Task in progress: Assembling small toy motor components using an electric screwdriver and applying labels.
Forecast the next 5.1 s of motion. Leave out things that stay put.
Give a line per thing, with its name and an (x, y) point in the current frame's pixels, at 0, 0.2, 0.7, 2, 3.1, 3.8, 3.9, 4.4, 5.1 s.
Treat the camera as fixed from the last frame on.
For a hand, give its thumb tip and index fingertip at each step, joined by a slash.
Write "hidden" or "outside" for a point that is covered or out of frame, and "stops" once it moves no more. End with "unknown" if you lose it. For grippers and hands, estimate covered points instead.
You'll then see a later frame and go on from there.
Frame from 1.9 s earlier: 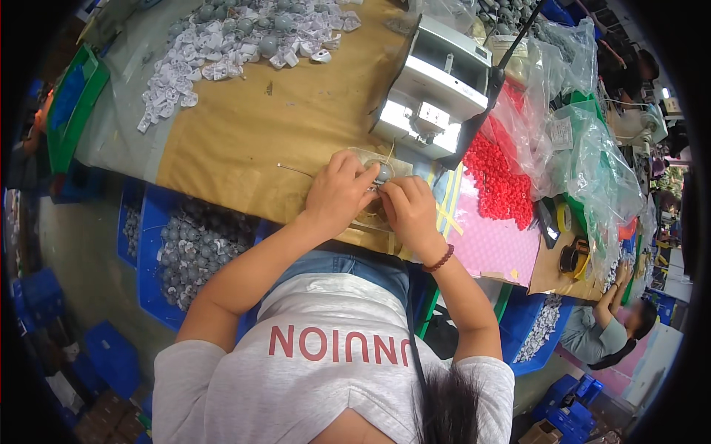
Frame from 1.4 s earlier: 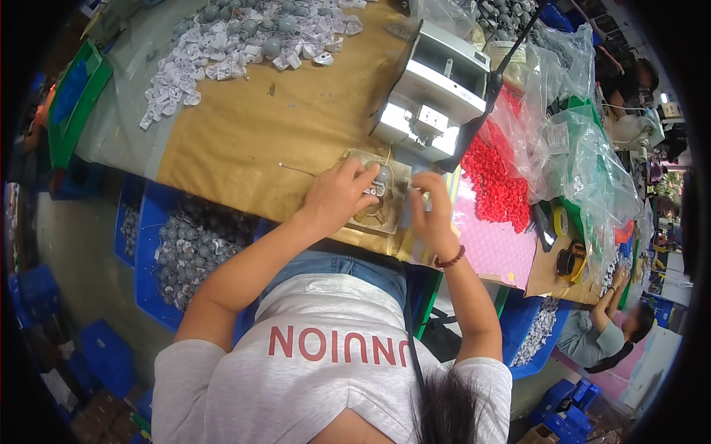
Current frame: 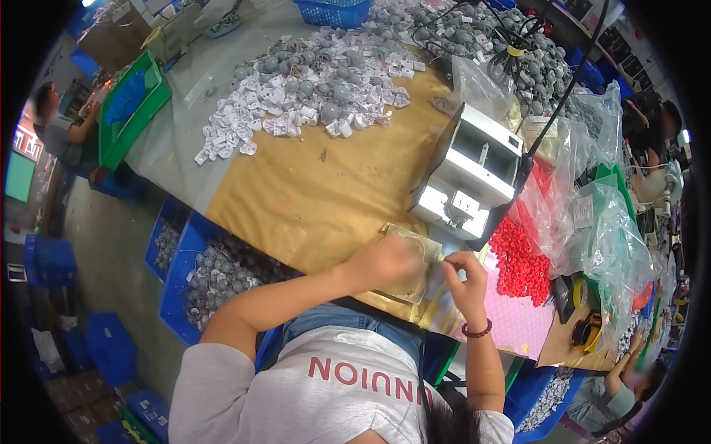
gray round motor with wires: hidden hidden hidden (374, 278) (388, 265) (390, 251) (398, 251) (435, 251) (417, 254)
left hand: (401, 274)/(413, 263) (401, 277)/(417, 261) (304, 106)/(309, 99) (384, 283)/(387, 269) (395, 270)/(400, 259) (388, 265)/(402, 252) (388, 273)/(404, 258) (391, 274)/(402, 258) (388, 275)/(399, 263)
right hand: (449, 266)/(452, 263) (428, 270)/(434, 266) (409, 274)/(407, 263) (415, 272)/(412, 264) (420, 265)/(415, 257) (417, 281)/(409, 266) (423, 281)/(415, 264) (429, 257)/(435, 239) (414, 262)/(423, 253)

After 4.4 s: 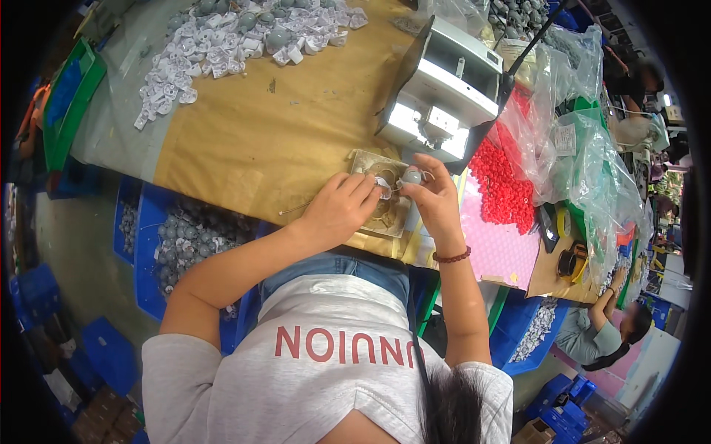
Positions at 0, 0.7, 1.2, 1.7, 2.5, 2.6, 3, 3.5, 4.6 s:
black electric screwdriver: (488, 122) (488, 122) (488, 122) (571, 160) (483, 137) (481, 138) (471, 158) (458, 174) (489, 125)
gray round motor with wires: (412, 176) (390, 183) (387, 177) (387, 176) (387, 176) (387, 175) hidden hidden (385, 183)
left hand: (365, 208)/(375, 188) (361, 209)/(372, 194) (377, 198)/(387, 176) stops
right hand: (406, 183)/(410, 164) (388, 191)/(397, 181) (428, 165)/(450, 148) (524, 124)/(545, 116) (417, 141)/(447, 108) (409, 146)/(434, 121) (401, 164)/(433, 124) (391, 178)/(405, 157) (393, 155)/(389, 151)

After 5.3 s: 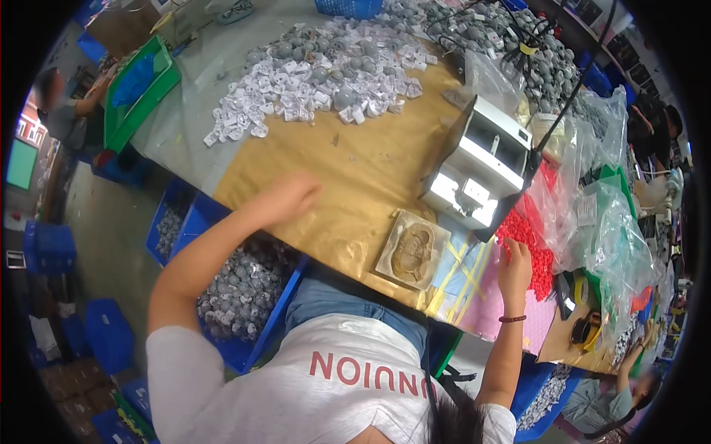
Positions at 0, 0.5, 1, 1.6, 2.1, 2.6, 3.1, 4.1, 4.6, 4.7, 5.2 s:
white plastic base: hidden (370, 142) (389, 184) (414, 244) (415, 246) (415, 244) (415, 242) (417, 244) (415, 246) (415, 246) (421, 250)
gray round motor with wires: hidden hidden hidden hidden hidden (406, 244) (384, 263) (458, 241) (424, 239) stops
left hand: (313, 203)/(315, 190) (368, 151)/(371, 140) (404, 247)/(413, 241) (386, 205)/(391, 179) (354, 104)/(360, 82) (398, 255)/(425, 235) (389, 279)/(397, 274) (398, 264)/(414, 248) (401, 258)/(409, 250) (401, 257)/(408, 249) (412, 250)/(422, 234)
right hand: (505, 251)/(507, 242) (503, 246)/(504, 242) (507, 250)/(508, 244) (417, 256)/(420, 250) (424, 259)/(428, 244) (441, 253)/(443, 232) (420, 260)/(415, 247) (449, 249)/(456, 235) (424, 250)/(430, 227) (424, 247)/(432, 224) (504, 202)/(523, 191)

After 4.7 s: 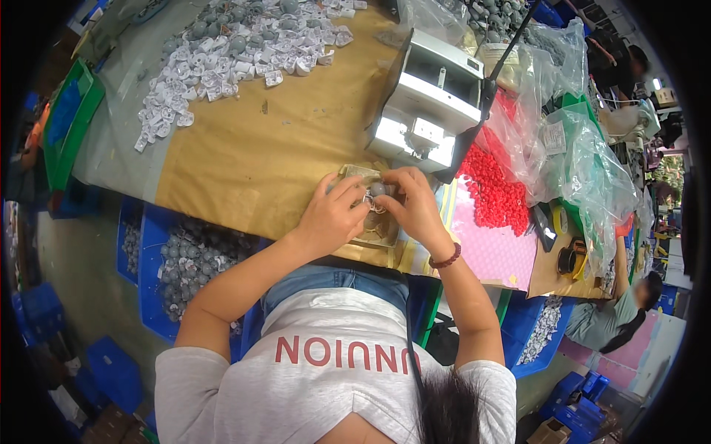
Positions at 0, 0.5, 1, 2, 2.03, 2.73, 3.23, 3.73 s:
black electric screwdriver: (471, 130) (474, 130) (528, 122) (448, 162) (448, 168) (479, 144) (470, 135) (470, 135)
left hand: (359, 217)/(364, 206) (369, 207)/(376, 187) (369, 207)/(375, 188) (369, 205)/(375, 188) (369, 205)/(375, 188) (368, 203)/(372, 179) (368, 211)/(373, 191) (367, 211)/(372, 189)
right hand: (382, 201)/(386, 175) (462, 138)/(482, 124) (473, 107)/(505, 89) (388, 174)/(415, 137) (387, 177)/(412, 143) (430, 150)/(451, 127) (385, 185)/(386, 175) (383, 160)/(381, 161)

